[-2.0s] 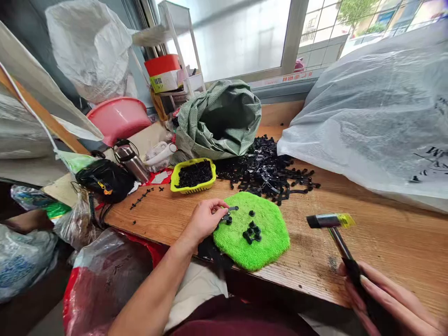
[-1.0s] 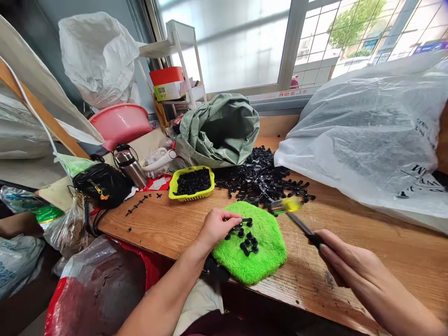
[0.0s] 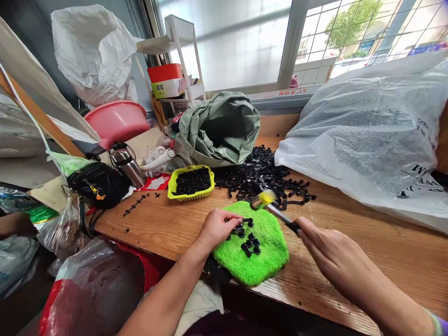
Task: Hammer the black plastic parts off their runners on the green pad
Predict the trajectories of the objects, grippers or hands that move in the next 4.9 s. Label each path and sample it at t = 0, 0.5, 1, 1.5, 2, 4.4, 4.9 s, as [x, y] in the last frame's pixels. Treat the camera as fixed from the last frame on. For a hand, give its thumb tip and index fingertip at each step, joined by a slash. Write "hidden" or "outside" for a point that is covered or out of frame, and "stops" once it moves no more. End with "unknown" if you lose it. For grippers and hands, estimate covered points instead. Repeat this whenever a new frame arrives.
mallet with yellow and black head: [287, 221] [319, 252] [321, 261] [321, 261] [313, 258] [379, 268] [376, 270]
black plastic runner with parts: [241, 227] [222, 215] [232, 218] [237, 219] [237, 219] hidden hidden
left hand: [240, 221]/[244, 219] [227, 219]/[226, 210] [243, 216]/[235, 214] [243, 219]/[240, 214] [245, 220]/[239, 215] [256, 180]/[265, 181] [225, 228]/[241, 223]
right hand: [297, 233]/[293, 239] [335, 275]/[323, 267] [331, 274]/[322, 288] [330, 274]/[322, 284] [330, 273]/[315, 269] [387, 278]/[368, 281] [383, 279]/[365, 284]

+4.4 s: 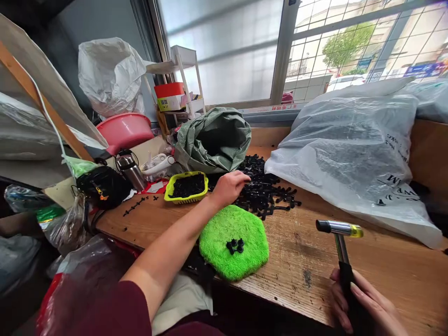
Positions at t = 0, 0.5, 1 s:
black plastic runner with parts: hidden [219, 229] [223, 219]
left hand: [243, 185]/[251, 185] [213, 227]/[228, 223] [214, 222]/[223, 213]

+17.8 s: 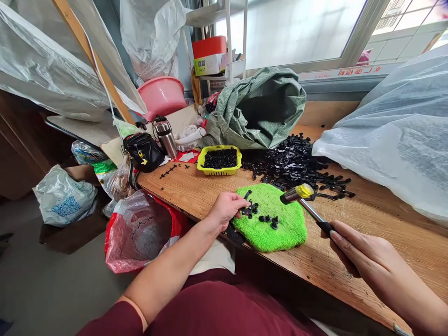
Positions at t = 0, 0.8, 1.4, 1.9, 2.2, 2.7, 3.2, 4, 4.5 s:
mallet with yellow and black head: [321, 222] [288, 215] [298, 215] [302, 221] [305, 226] [309, 233] [304, 227] [334, 237] [344, 251]
black plastic runner with parts: [248, 206] [248, 207] [246, 207] [250, 205] [253, 207] [253, 209] [253, 207] [251, 207] [258, 221]
left hand: [249, 205]/[246, 208] [250, 206]/[246, 207] [251, 207]/[245, 208] [258, 208]/[251, 203] [262, 209]/[251, 205] [265, 210]/[252, 206] [262, 210]/[250, 205] [260, 209]/[254, 202] [259, 215]/[263, 213]
right hand: [329, 234]/[332, 250] [301, 222]/[306, 231] [310, 224]/[313, 237] unknown

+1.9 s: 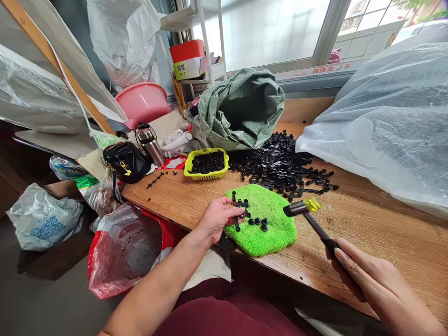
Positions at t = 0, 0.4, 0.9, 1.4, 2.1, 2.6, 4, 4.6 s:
mallet with yellow and black head: [288, 221] [292, 226] [296, 233] [291, 227] [320, 235] [332, 247] [308, 233] [310, 229]
black plastic runner with parts: [239, 209] [241, 211] [242, 212] [241, 210] [239, 211] [247, 225] stops
left hand: [246, 211]/[239, 207] [251, 212]/[240, 208] [253, 212]/[241, 210] [251, 212]/[239, 208] [248, 213]/[242, 205] [248, 218]/[252, 216] stops

